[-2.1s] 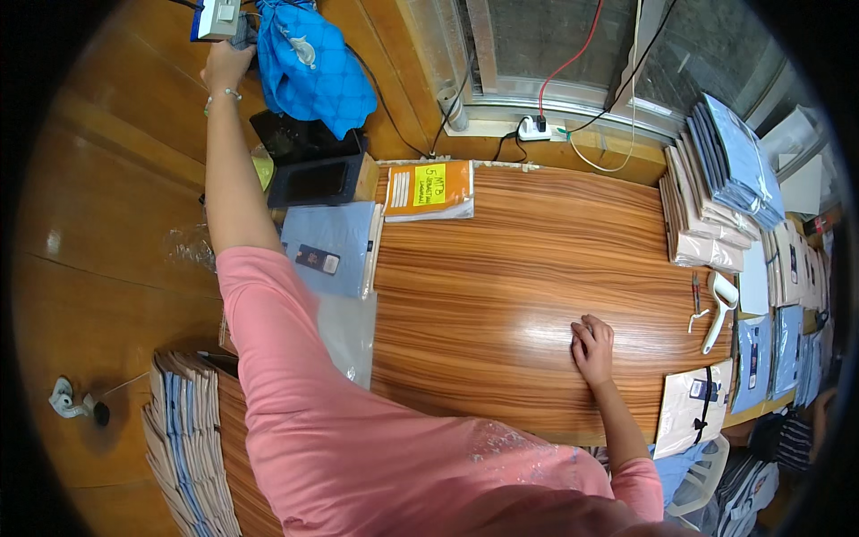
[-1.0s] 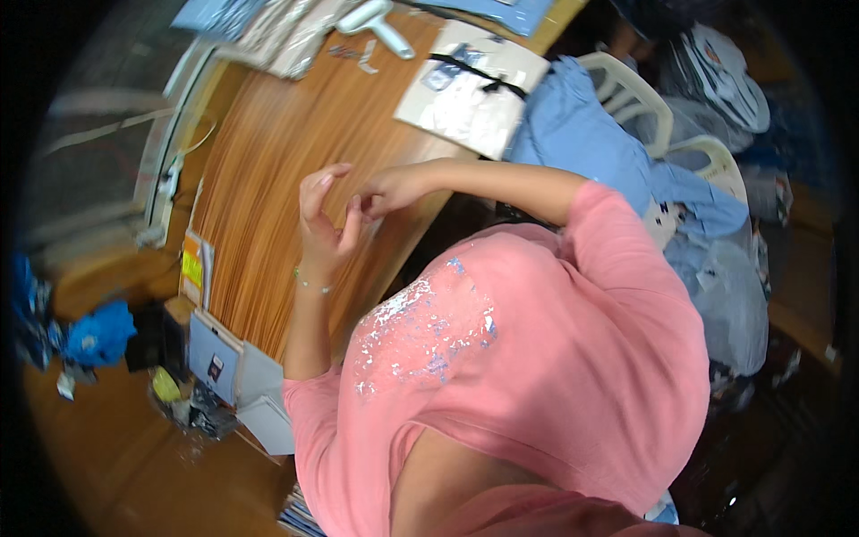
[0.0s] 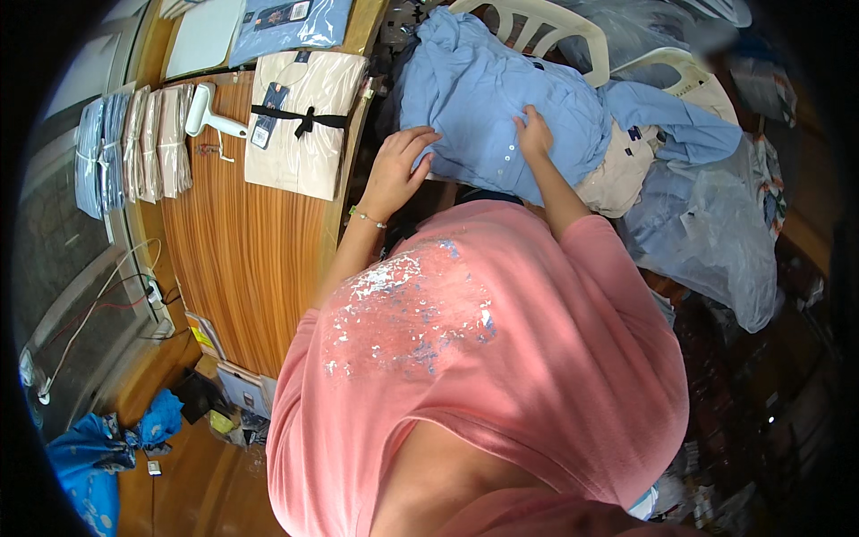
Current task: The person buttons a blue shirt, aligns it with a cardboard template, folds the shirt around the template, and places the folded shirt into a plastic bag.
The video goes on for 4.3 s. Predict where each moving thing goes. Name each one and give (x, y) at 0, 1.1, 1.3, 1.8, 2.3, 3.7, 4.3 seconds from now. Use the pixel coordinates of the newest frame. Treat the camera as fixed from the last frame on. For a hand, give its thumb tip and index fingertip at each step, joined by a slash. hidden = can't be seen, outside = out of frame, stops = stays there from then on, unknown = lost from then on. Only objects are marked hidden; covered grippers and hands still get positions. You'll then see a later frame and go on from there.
light blue button-up shirt: (497, 107) (429, 196) (351, 284) (411, 207) (353, 262) (421, 187) (458, 170)
left hand: (431, 154)/(438, 137) (418, 127)/(424, 110) (384, 141)/(376, 94) (355, 118)/(357, 101) (285, 142)/(273, 116) (375, 136)/(365, 125) (374, 137)/(367, 128)
right hand: (512, 118)/(526, 112) (449, 119)/(456, 109) (481, 74)/(482, 69) (384, 119)/(389, 110) (383, 110)/(371, 78) (479, 105)/(470, 80) (411, 133)/(417, 114)

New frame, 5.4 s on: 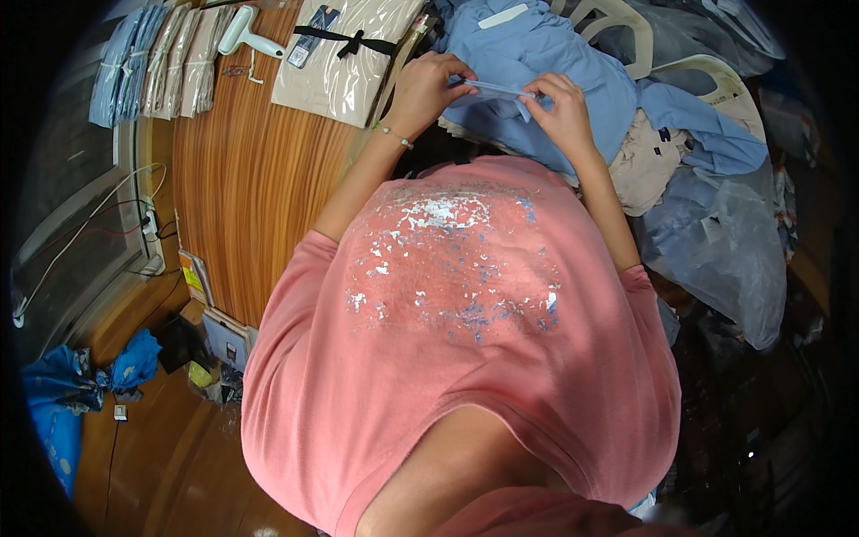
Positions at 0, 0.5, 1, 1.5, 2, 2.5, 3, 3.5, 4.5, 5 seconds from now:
light blue button-up shirt: (534, 83) (532, 80) (532, 75) (527, 78) (546, 84) (639, 55) (548, 93) (530, 75) (243, 285) (246, 303)
left hand: (476, 91)/(470, 80) (471, 89)/(465, 77) (468, 105)/(473, 95) (458, 109)/(462, 83) (469, 71)/(469, 61) outside (447, 127)/(467, 108) (327, 175)/(324, 155) (184, 372)/(181, 368) (199, 380)/(190, 374)
right hand: (525, 99)/(530, 93) (522, 96)/(527, 94) (519, 120)/(511, 105) (563, 98)/(555, 74) (608, 150)/(607, 126) (791, 134)/(796, 136) (627, 185)/(636, 180) (719, 50)/(719, 47) (231, 27)/(205, 38) (199, 156)/(197, 140)

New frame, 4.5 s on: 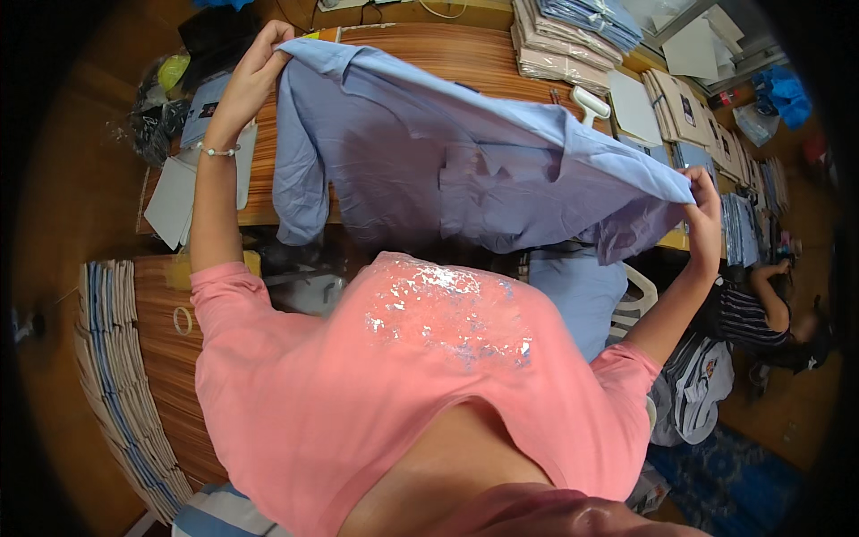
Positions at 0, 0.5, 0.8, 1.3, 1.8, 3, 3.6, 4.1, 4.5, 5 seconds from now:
light blue button-up shirt: (470, 161) (385, 141) (398, 98) (531, 10) (365, 95) (364, 107) stops
left hand: (292, 46)/(295, 41) (239, 69)/(247, 54) (253, 18)/(254, 5) outside (301, 112)/(293, 102) (373, 353)/(377, 349) (343, 338)/(347, 333) (343, 358)/(346, 352) (346, 369)/(348, 363) (278, 211)/(281, 204)
right hand: (682, 199)/(681, 182) (586, 131)/(589, 124) (643, 119)/(638, 120) (756, 59)/(747, 44) (413, 103)/(414, 91) (451, 135)/(458, 118) stops

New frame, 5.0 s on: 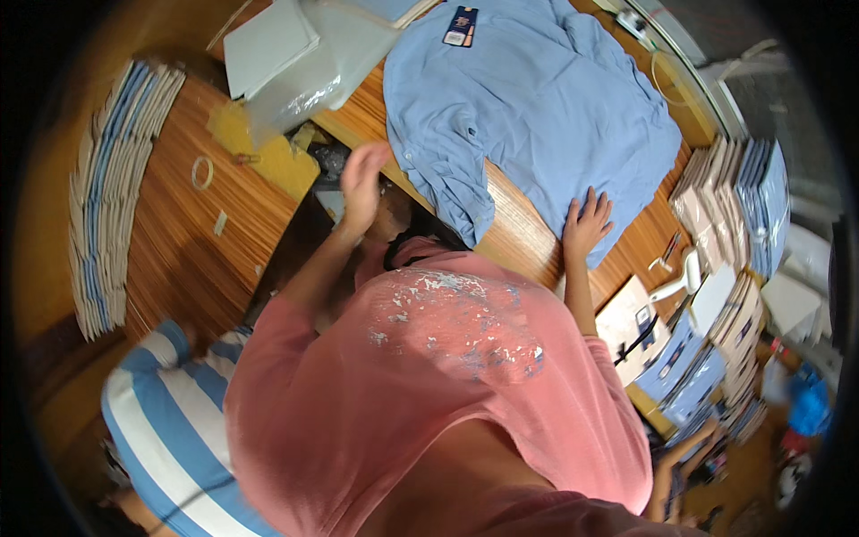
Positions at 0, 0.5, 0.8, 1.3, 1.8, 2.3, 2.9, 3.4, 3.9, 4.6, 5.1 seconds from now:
light blue button-up shirt: (537, 121) (541, 141) (525, 143) (520, 138) (541, 130) (525, 130) (490, 134) stops
cardboard template sheet: (268, 47) (268, 47) (268, 47) (268, 47) (268, 47) (268, 47) (263, 48) (452, 107) (540, 179) (474, 84) (471, 95)
left hand: (375, 154)/(382, 147) (443, 107)/(441, 82) (413, 131)/(409, 107) (424, 87)/(438, 79) (486, 31)/(493, 20) (423, 110)/(430, 91) (308, 53)/(298, 41) (460, 106)/(481, 90) (408, 100)/(405, 78) (398, 128)/(412, 73) (339, 227)/(358, 224)
right hand: (575, 201)/(593, 189) (595, 256)/(614, 250) (578, 281)/(600, 274) (580, 102)/(587, 96) (643, 169)/(653, 166) (596, 250)/(619, 244) (617, 243)/(627, 236) (500, 123)/(527, 80) (603, 240)/(591, 224) (521, 138)/(529, 133) (518, 135)/(532, 128)

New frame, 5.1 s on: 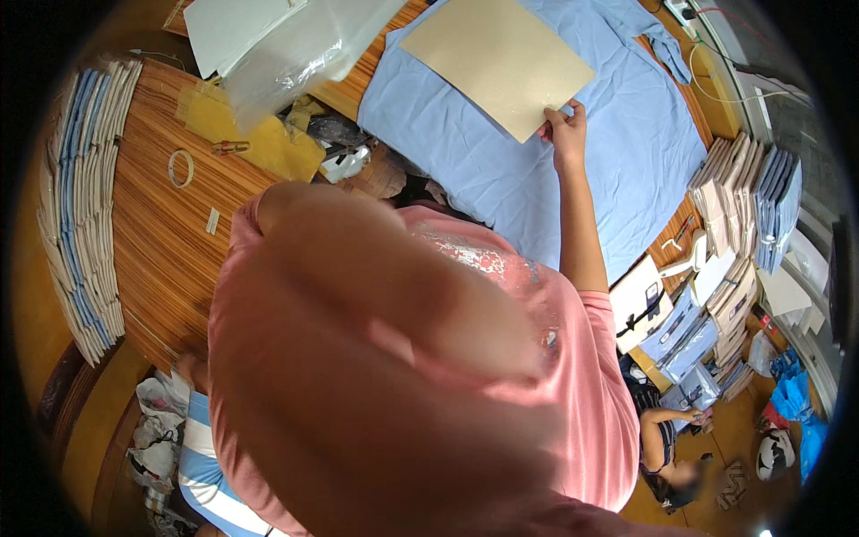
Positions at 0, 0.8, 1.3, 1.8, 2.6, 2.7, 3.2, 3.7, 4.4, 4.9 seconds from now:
light blue button-up shirt: (537, 148) (537, 148) (537, 148) (537, 148) (549, 146) (550, 148) (600, 183) (617, 137) (659, 144) (625, 177)
cardboard template sheet: (497, 60) (492, 55) (491, 55) (494, 52) (448, 49) stops
left hand: (486, 398)/(543, 442) (462, 95)/(461, 63) (463, 98)/(457, 62) (464, 98)/(456, 60) (415, 156)/(425, 161) (417, 153)/(427, 159) (387, 121)/(392, 117) (570, 86)/(581, 79) (569, 70)/(567, 60) (530, 101)/(534, 91)
right hand: (549, 110)/(562, 101) (542, 104)/(549, 82) (539, 104)/(546, 82) (538, 102)/(547, 79) (577, 298)/(596, 294) (575, 297)/(596, 295) (608, 288)/(612, 284) (658, 233)/(654, 224) (654, 213)/(667, 212) (595, 228)/(619, 223)

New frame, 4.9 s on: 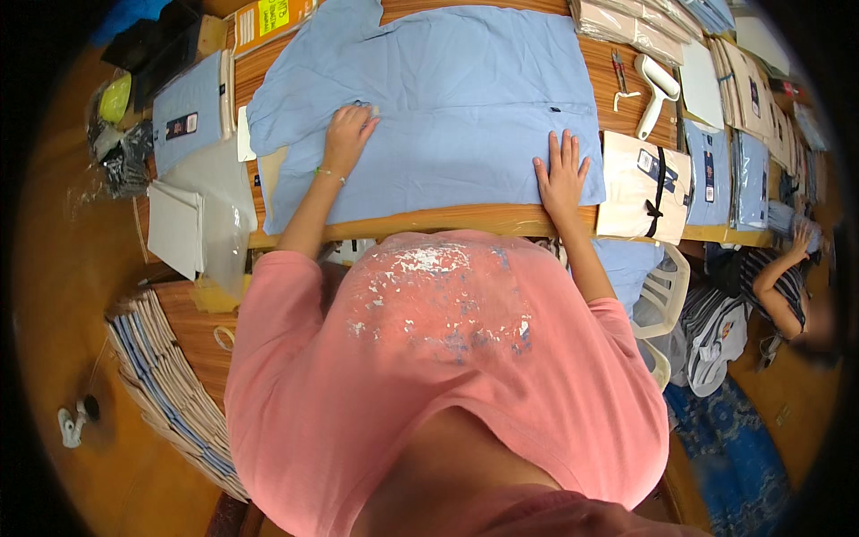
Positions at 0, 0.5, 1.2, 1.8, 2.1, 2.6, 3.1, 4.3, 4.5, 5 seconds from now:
light blue button-up shirt: (429, 121) (382, 125) (388, 126) (410, 132) (420, 133) (426, 122) (433, 147) (406, 153) (392, 148) (379, 177)
left hand: (377, 118)/(371, 110) (287, 155)/(283, 156) (307, 160)/(294, 151) (305, 167)/(321, 160) (286, 202)/(298, 192) (288, 62)/(264, 49) (282, 116)/(280, 104) (402, 212)/(404, 200) (404, 215)/(410, 199) (363, 150)/(368, 164)
right hand: (537, 157)/(554, 132) (318, 91)/(316, 85) outside (541, 166)/(525, 157) (551, 172)/(537, 167) (559, 32)/(541, 14) (620, 120)/(622, 108) (353, 79)/(354, 72) (317, 69)/(331, 65) (337, 304)/(326, 285)

